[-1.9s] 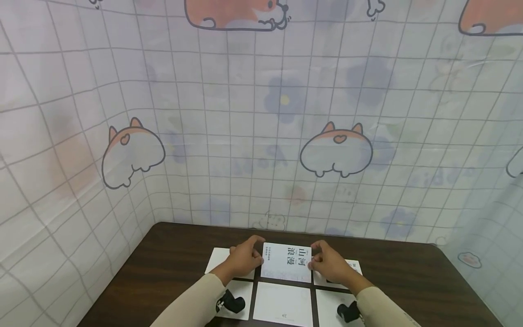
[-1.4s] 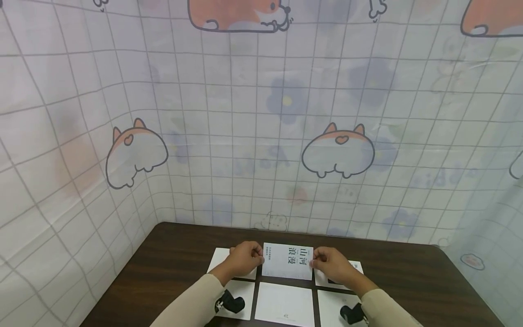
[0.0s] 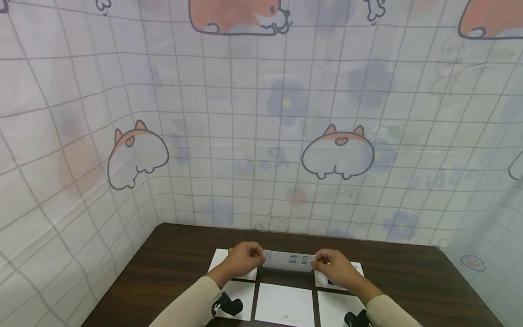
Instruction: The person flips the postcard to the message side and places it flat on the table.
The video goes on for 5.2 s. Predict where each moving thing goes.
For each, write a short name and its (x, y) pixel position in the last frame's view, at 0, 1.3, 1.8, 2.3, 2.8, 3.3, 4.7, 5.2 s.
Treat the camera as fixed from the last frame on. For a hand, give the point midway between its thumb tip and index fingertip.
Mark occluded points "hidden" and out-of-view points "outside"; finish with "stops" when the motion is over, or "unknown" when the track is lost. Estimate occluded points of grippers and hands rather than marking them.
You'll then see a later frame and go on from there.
left hand: (263, 255) (265, 258) (265, 260) (265, 263) (264, 266) (264, 266) (288, 266) (295, 268)
right hand: (309, 260) (309, 266) (307, 267) (307, 269) (306, 271) (306, 271) (330, 268) (337, 269)

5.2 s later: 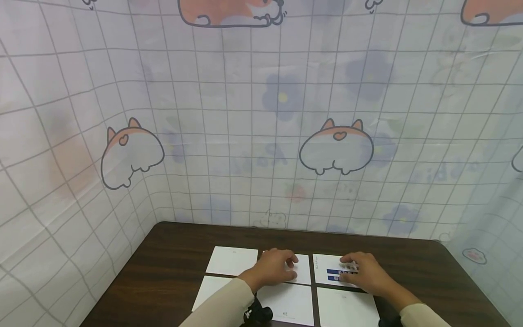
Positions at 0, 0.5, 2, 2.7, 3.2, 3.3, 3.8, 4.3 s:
white postcard with blue text stripes: (338, 271) (338, 271) (338, 271) (340, 269) (341, 266) (341, 265) (341, 262) (343, 261)
left hand: (294, 265) (302, 264) (313, 265) (314, 264) (314, 255) stops
right hand: (336, 266) (345, 265) (352, 265) (357, 258) stops

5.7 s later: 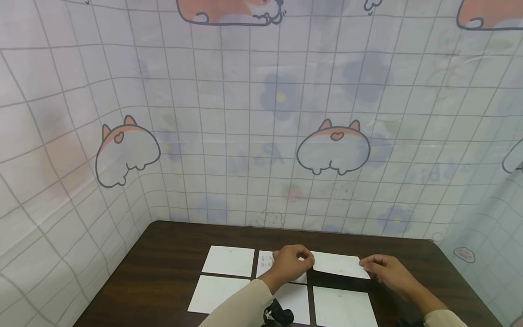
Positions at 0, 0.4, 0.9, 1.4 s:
left hand: (311, 254) (312, 261) (312, 267) (312, 268)
right hand: (357, 260) (355, 264) (354, 270) (352, 273)

